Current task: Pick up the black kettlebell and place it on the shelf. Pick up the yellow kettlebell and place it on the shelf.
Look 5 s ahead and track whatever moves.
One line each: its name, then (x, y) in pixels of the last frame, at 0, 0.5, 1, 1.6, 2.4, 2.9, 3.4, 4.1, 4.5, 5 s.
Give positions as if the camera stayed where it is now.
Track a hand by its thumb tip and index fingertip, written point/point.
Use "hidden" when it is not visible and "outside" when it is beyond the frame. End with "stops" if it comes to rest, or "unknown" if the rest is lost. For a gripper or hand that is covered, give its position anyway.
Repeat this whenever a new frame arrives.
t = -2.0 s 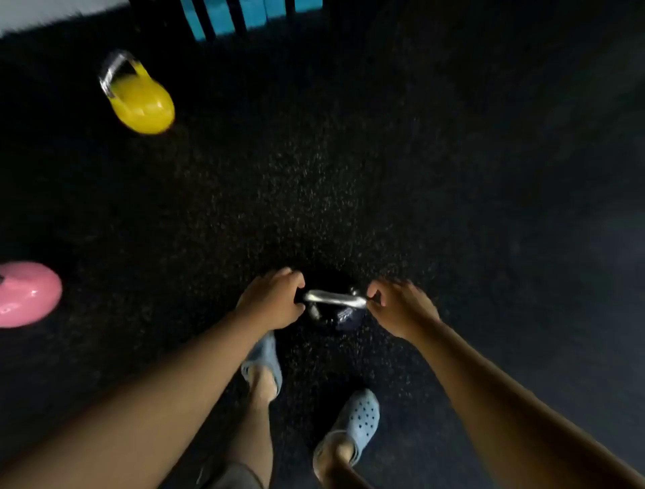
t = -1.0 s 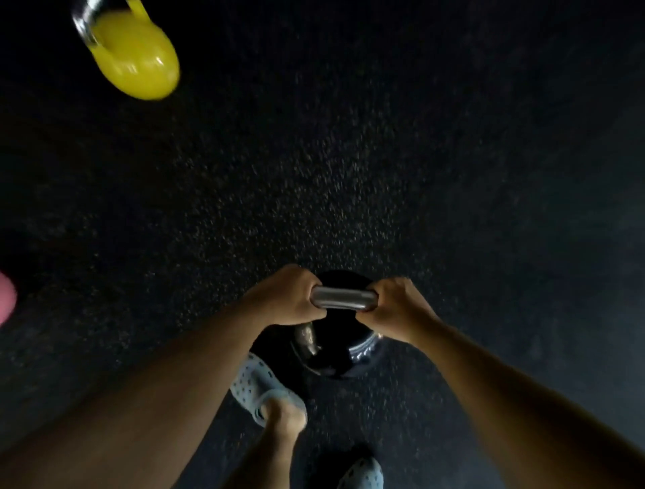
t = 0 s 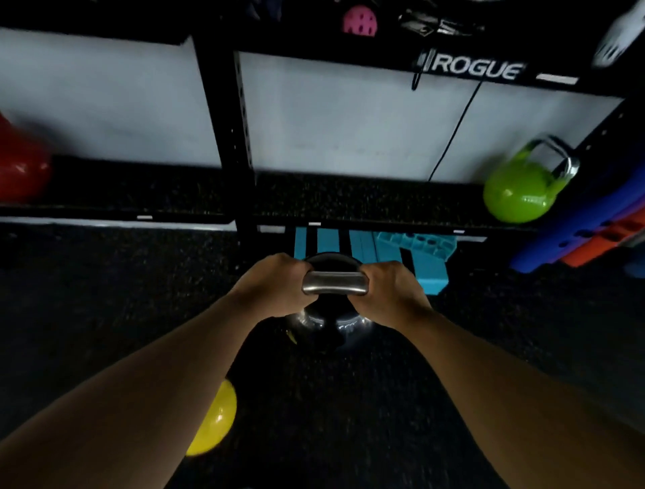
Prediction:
black kettlebell: (331, 308) (323, 190) (323, 167) (319, 167) hidden hidden hidden (315, 166) stops
yellow kettlebell: (214, 417) (214, 417) (214, 417) (214, 417) (214, 417) (205, 404) (216, 407) (166, 275) (187, 213) (226, 211)
left hand: (314, 289)/(310, 287) (311, 171)/(310, 165) (312, 148)/(310, 142) (312, 140)/(309, 127) (118, 350)/(124, 331) (168, 432)/(161, 419) (162, 405)/(163, 403) (78, 223)/(64, 221) (99, 148)/(94, 146) (138, 131)/(143, 128)
right hand: (352, 292)/(359, 291) (340, 170)/(337, 166) (335, 143)/(336, 142) (331, 139)/(335, 129) (170, 286)/(164, 280) (199, 396)/(198, 387) (187, 382)/(193, 373) (112, 218)/(126, 212) (130, 149)/(140, 146) (168, 135)/(171, 133)

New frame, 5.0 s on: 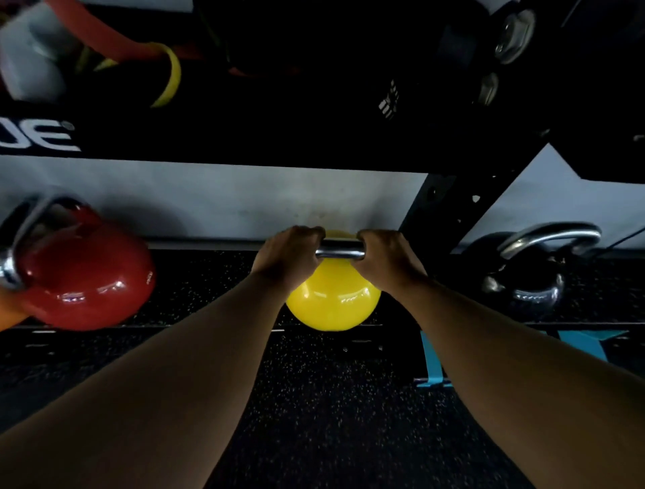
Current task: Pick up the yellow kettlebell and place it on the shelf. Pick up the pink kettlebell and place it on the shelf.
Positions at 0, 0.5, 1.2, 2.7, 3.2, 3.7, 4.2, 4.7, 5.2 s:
yellow kettlebell: (334, 285) (337, 276) (347, 262) stops
pink kettlebell: hidden hidden hidden outside outside outside (177, 314) (219, 274) (227, 264)
left hand: (313, 253)/(318, 247) (315, 232)/(319, 225) (146, 386)/(152, 360) outside outside outside (91, 322)/(87, 322) (166, 247)/(171, 240) (182, 216)/(184, 209)
right hand: (356, 257)/(355, 250) (358, 238)/(357, 226) (188, 336)/(186, 325) outside outside outside (149, 309)/(158, 297) (207, 250)/(212, 237) (216, 217)/(215, 211)

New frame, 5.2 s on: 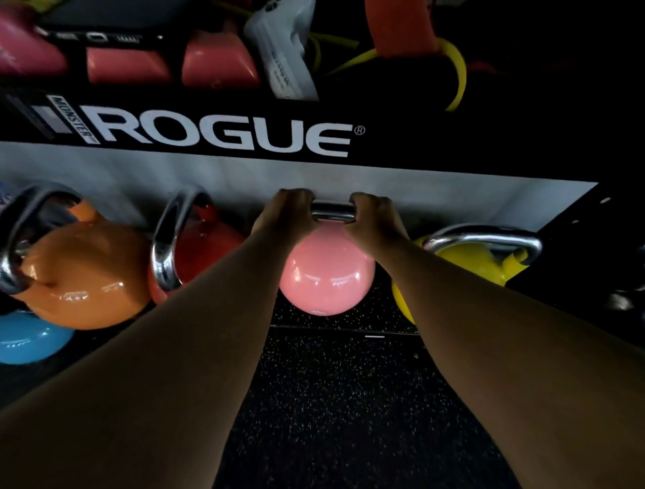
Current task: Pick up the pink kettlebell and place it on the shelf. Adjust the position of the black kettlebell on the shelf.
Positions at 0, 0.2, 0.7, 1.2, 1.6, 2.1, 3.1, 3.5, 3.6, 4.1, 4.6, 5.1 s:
black kettlebell: hidden hidden outside outside outside outside outside outside (640, 289) (641, 292) outside outside
pink kettlebell: (328, 265) (328, 263) (323, 262) (306, 262) stops
left hand: (315, 217)/(314, 209) (316, 210)/(316, 207) (318, 233)/(328, 189) (464, 309)/(486, 256) outside outside outside/(635, 220) outside outside outside outside outside
right hand: (350, 220)/(347, 213) (349, 213)/(348, 208) (358, 236)/(361, 204) (603, 318)/(587, 281) outside outside outside outside outside outside outside outside

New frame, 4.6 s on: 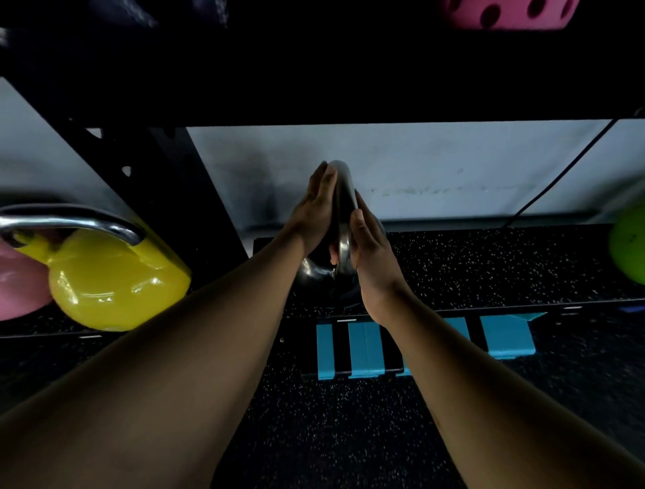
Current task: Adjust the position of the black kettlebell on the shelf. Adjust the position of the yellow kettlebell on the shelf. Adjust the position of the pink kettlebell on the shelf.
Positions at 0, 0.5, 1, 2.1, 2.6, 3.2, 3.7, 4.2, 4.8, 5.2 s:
black kettlebell: (326, 257) (331, 254) (314, 250) stops
yellow kettlebell: (113, 275) (113, 275) (113, 275) (103, 273) (105, 267) (102, 265) (105, 265) (102, 259) stops
pink kettlebell: (22, 280) (22, 280) (22, 280) (22, 280) (22, 280) (22, 280) (22, 280) (22, 280) (48, 264) (41, 265)
left hand: (327, 171)/(323, 161) (332, 182)/(319, 165) (232, 268)/(250, 247) (16, 204)/(24, 192) (45, 185)/(68, 172) (55, 182)/(84, 175) (49, 181)/(79, 174) outside/(16, 191) outside outside
right hand: (356, 210)/(351, 192) (356, 212)/(343, 204) (270, 254)/(276, 235) (23, 216)/(66, 227) (42, 231)/(53, 225) (19, 224)/(41, 205) (28, 226)/(56, 208) (15, 214)/(32, 178) outside outside

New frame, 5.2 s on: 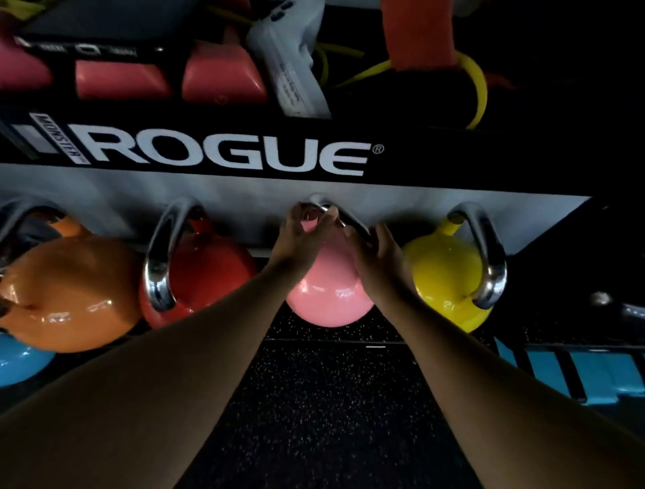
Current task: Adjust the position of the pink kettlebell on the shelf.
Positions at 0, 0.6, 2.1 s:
left hand: (334, 207)/(314, 204) (318, 191)/(324, 193) (322, 192)/(322, 192)
right hand: (350, 228)/(357, 236) (346, 229)/(345, 213) (338, 228)/(335, 211)

